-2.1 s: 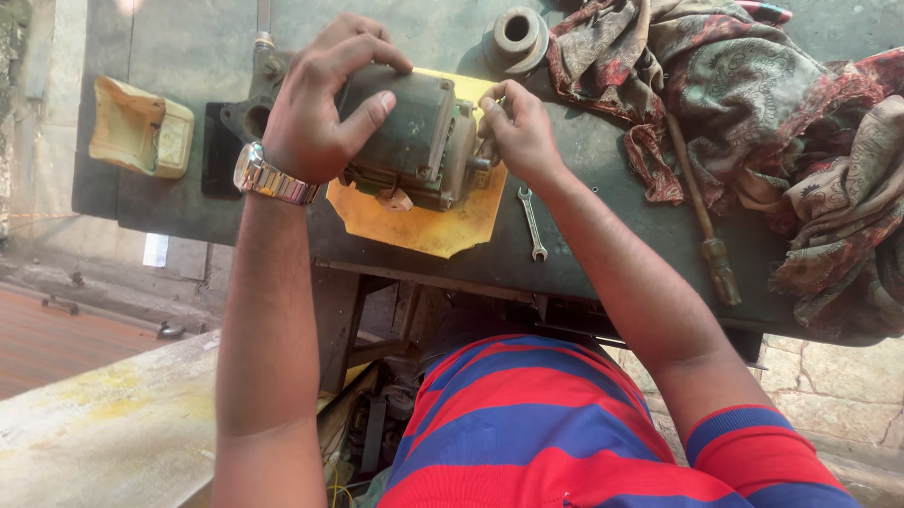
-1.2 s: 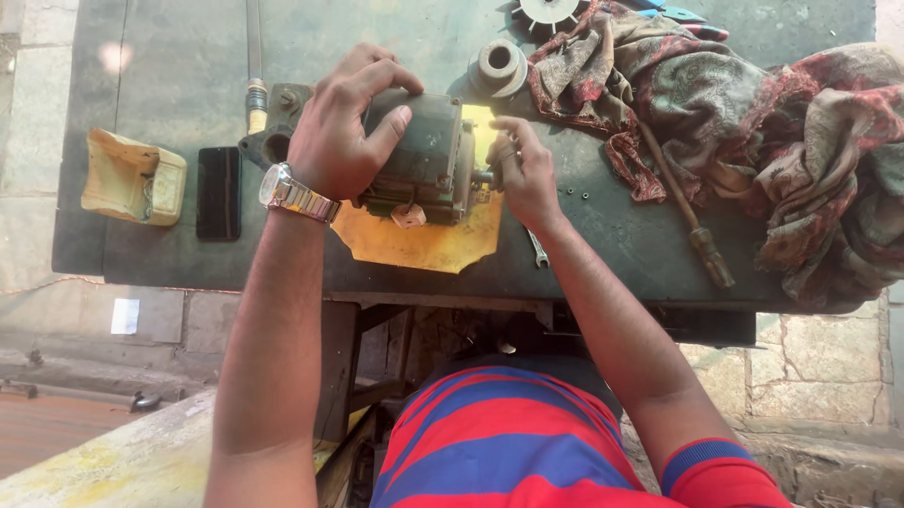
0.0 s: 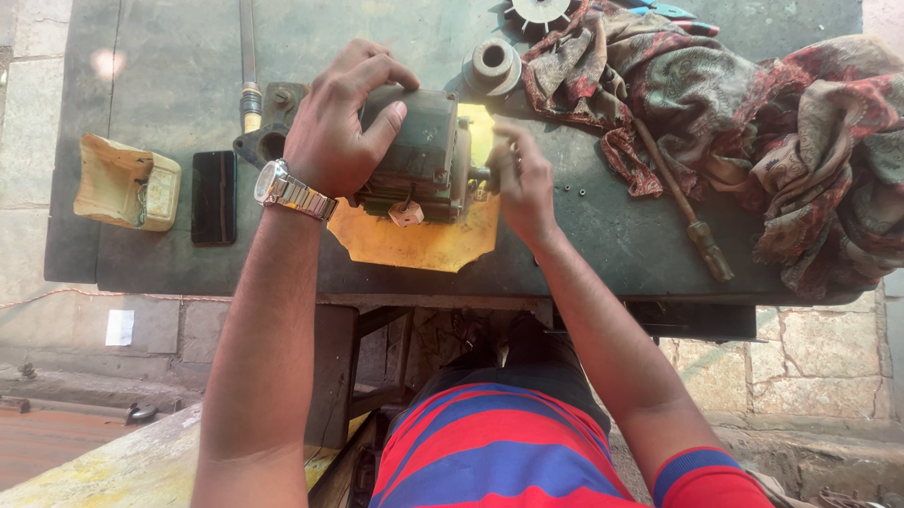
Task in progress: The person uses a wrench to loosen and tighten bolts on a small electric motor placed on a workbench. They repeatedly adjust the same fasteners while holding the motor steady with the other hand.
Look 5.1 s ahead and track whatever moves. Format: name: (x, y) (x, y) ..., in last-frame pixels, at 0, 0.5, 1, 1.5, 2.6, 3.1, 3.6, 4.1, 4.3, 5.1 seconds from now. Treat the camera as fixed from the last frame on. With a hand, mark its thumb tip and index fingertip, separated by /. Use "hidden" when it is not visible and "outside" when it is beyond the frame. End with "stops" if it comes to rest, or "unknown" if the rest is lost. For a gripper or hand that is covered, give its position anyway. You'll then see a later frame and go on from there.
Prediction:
small silver wrench: (504, 151) (497, 141) (499, 149) (494, 192) (491, 134) (488, 131) (493, 139) (503, 182) (486, 205) (481, 209)
right hand: (500, 142)/(492, 131) (488, 124)/(485, 113) (494, 130)/(487, 122) (501, 184)/(496, 182) (487, 125)/(486, 123) (482, 134)/(478, 115) (480, 134)/(481, 112) (510, 185)/(511, 177) (497, 231)/(493, 227) (503, 241)/(487, 238)

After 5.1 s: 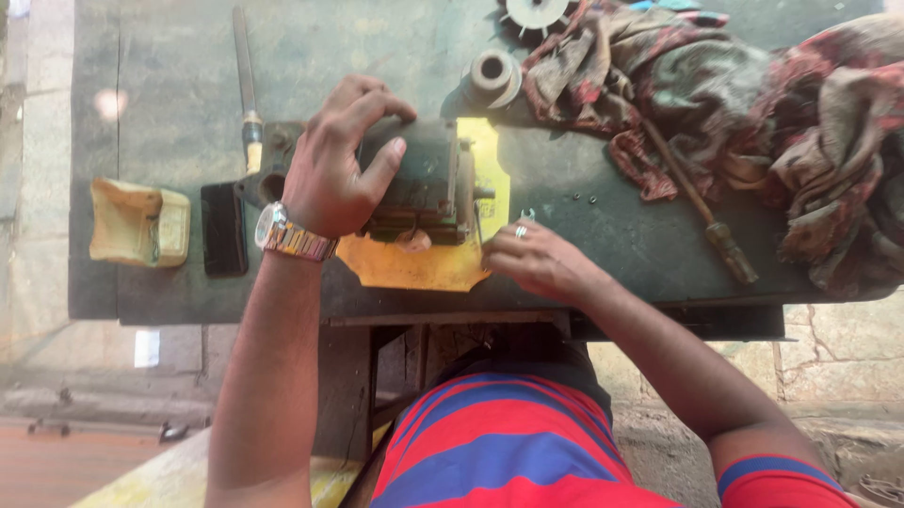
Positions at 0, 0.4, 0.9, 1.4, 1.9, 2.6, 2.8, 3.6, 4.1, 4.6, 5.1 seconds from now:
small silver wrench: (479, 230) (496, 199) (516, 162) (490, 153) (484, 151) (497, 201) (476, 232) (491, 160) (479, 151) (492, 187) (506, 217)
right hand: (504, 261)/(487, 259) (502, 290)/(480, 284) (520, 151)/(521, 123) (491, 143)/(482, 123) (479, 145)/(470, 129) (504, 205)/(499, 187) (483, 264)/(474, 255) (495, 137)/(489, 123) (479, 144)/(472, 133) (495, 173)/(488, 155) (516, 229)/(519, 213)

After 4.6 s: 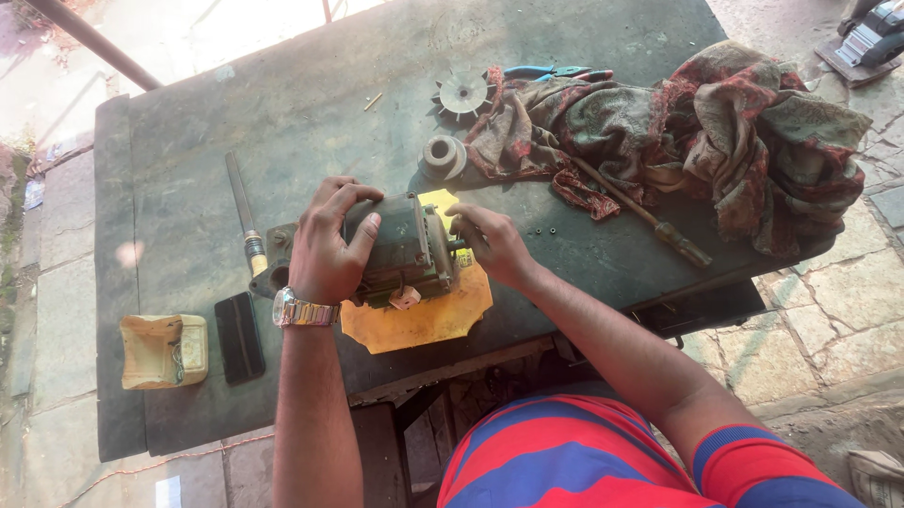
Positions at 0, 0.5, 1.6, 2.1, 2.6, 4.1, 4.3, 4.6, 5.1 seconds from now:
small silver wrench: (459, 237) (477, 260) (452, 215) (448, 213) (465, 234) (459, 223) (459, 221) (469, 208) (458, 207)
right hand: (459, 225)/(450, 213) (490, 268)/(488, 254) (442, 204)/(443, 200) (439, 207)/(442, 205) (459, 219)/(460, 213) (460, 227)/(450, 192) (457, 226)/(450, 199) (464, 204)/(463, 172) (452, 200)/(445, 190)

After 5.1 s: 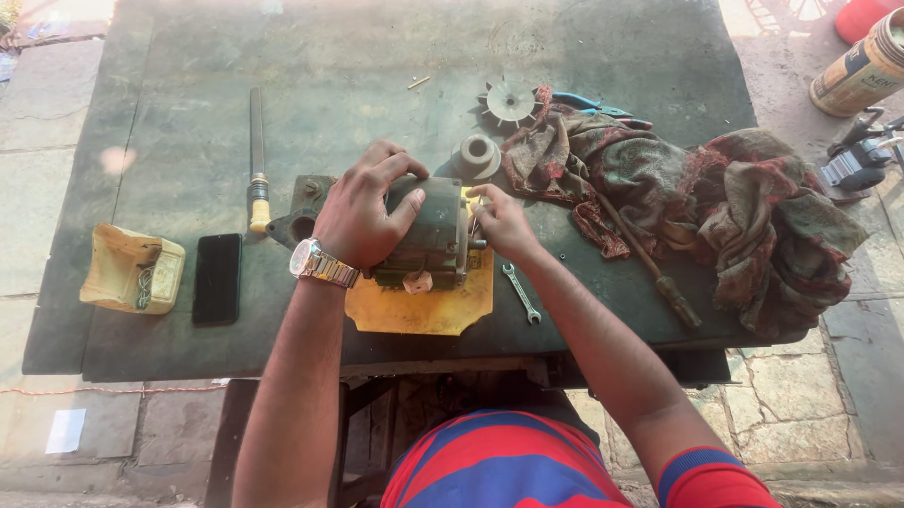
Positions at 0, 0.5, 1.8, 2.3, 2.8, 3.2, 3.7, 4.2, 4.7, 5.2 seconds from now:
small silver wrench: (476, 214) (473, 212) (513, 255) (480, 217) (473, 202) (474, 202) (473, 202) (479, 220) (484, 249) (470, 282)
right hand: (473, 207)/(468, 196) (471, 209)/(468, 198) (527, 243)/(520, 238) (478, 204)/(474, 199) (472, 205)/(462, 196) (472, 204)/(465, 195) (466, 208)/(460, 193) (473, 219)/(472, 206) (494, 244)/(497, 230) (480, 303)/(478, 300)

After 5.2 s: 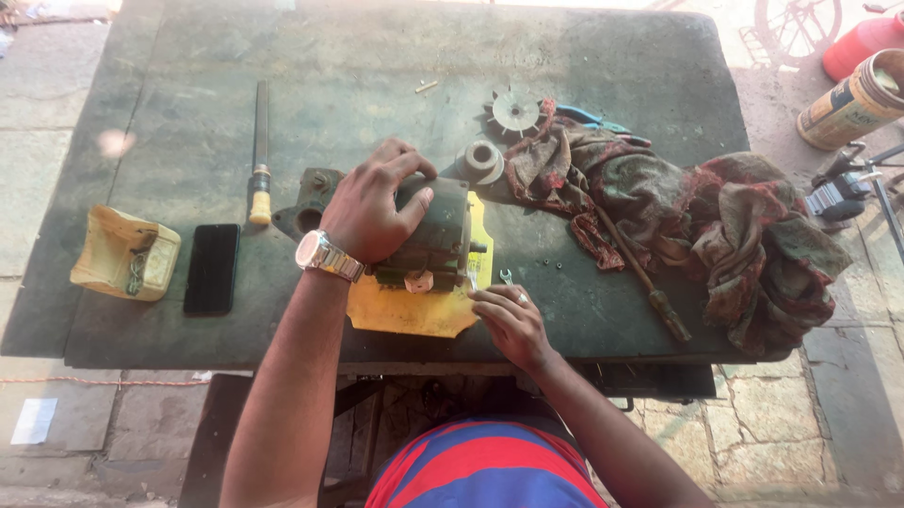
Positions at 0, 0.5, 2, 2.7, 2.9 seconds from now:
small silver wrench: (472, 284) (502, 217) (486, 216) (481, 214) (479, 214)
right hand: (481, 305)/(479, 302) (499, 210)/(504, 189) (483, 206)/(485, 188) (478, 208)/(473, 197) (475, 208)/(471, 195)

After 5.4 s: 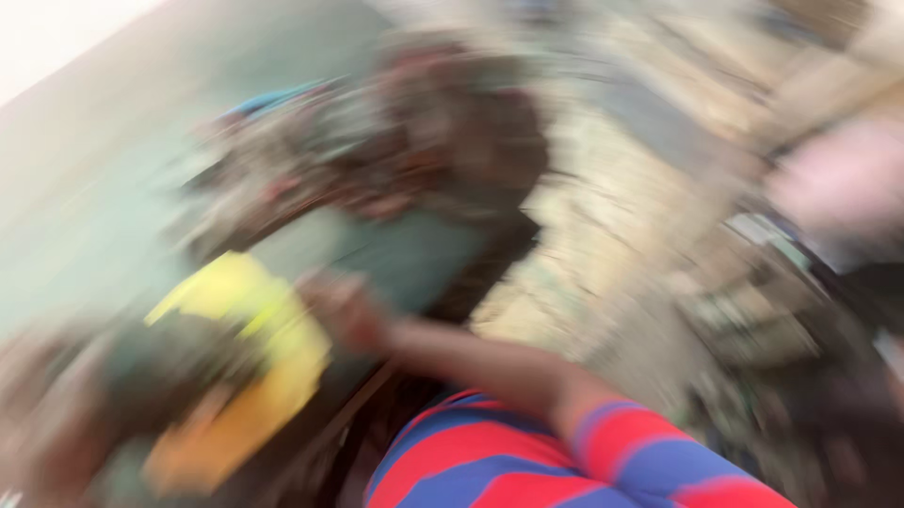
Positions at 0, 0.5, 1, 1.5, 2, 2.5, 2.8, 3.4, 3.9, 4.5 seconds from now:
small silver wrench: hidden (250, 300) (246, 289) (236, 286) (240, 288) (246, 297) (279, 318) (273, 279) (252, 281) (277, 321)
left hand: (91, 359)/(82, 342) (85, 394)/(78, 371) (104, 371)/(97, 347) (107, 368)/(100, 343) (106, 372)/(95, 348) stops
right hand: (314, 313)/(290, 307) (233, 292)/(213, 263) (230, 291)/(213, 279) (238, 293)/(225, 286) (232, 288)/(231, 282) (241, 292)/(237, 287) (281, 305)/(271, 301) (257, 280)/(241, 254) (238, 286)/(221, 277) (281, 312)/(266, 301)

